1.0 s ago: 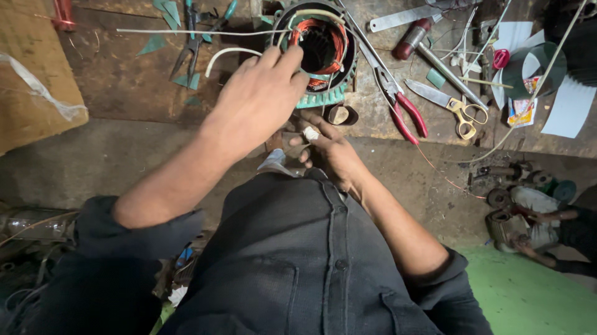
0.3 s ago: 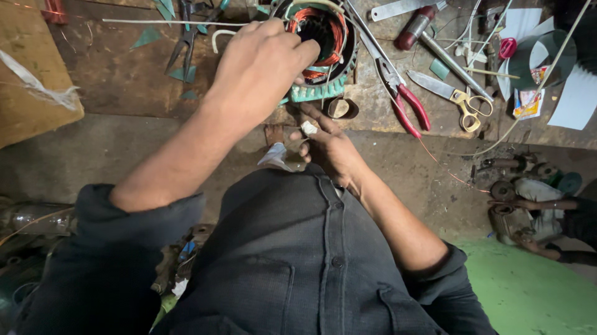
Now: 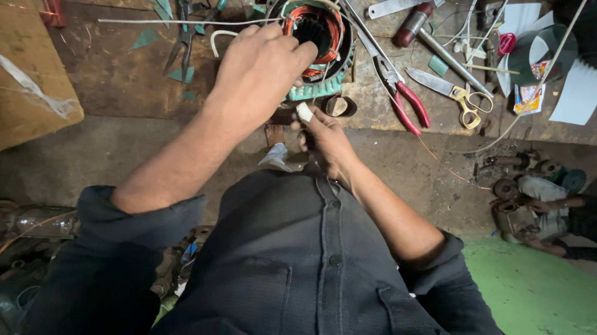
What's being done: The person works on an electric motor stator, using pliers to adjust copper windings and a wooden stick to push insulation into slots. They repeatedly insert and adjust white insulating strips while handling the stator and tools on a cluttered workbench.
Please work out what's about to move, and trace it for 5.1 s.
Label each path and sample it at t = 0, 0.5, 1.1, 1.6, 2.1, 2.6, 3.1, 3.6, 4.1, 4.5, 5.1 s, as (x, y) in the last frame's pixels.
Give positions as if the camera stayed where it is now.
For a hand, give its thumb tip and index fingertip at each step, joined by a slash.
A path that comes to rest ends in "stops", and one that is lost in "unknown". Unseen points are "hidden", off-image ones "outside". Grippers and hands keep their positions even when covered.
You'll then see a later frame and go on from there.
long off-white insulating sleeve: (539, 80) (539, 80) (539, 80) (539, 80) (539, 80) (539, 80) (539, 80) (580, 141) (474, 156) (439, 108) (398, 53)
left hand: (297, 74)/(300, 58) (285, 58)/(297, 52) (287, 75)/(301, 72) (287, 76)/(299, 70) (276, 75)/(296, 70) (295, 137)/(309, 124) (299, 150)/(308, 139) (465, 176)/(491, 119) (428, 148)/(427, 137) (391, 132)/(390, 113) (303, 24)/outside
right hand: (301, 109)/(296, 115) (322, 168)/(322, 165) (326, 189)/(322, 181) (341, 190)/(340, 179) (350, 193)/(350, 182) (431, 154)/(429, 141) (479, 147)/(468, 125) outside (577, 135)/outside (565, 122)/(572, 96) (401, 86)/(403, 55)

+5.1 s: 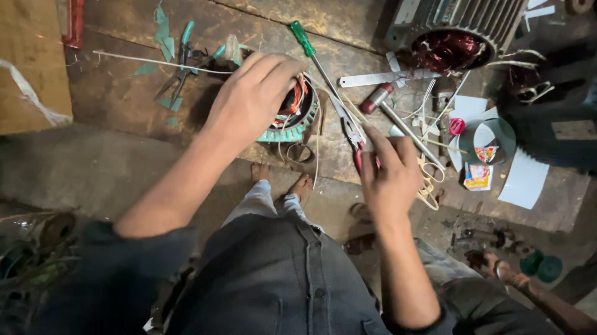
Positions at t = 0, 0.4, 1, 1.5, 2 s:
teal motor stator with copper windings: (285, 100) (273, 97) (266, 95) stops
long off-white insulating sleeve: (368, 126) (399, 178) (374, 177) (398, 183) (575, 64)
gold-handled scissors: (422, 177) (422, 177) (422, 177) (422, 177) (406, 165)
left hand: (286, 88)/(299, 67) (308, 116)/(322, 109) (308, 134)/(328, 123) (375, 174)/(380, 160) (560, 68)/(551, 57)
right hand: (371, 153)/(373, 128) (345, 164)/(345, 138) (317, 207)/(327, 195) (371, 214)/(384, 210) (399, 188)/(414, 176)

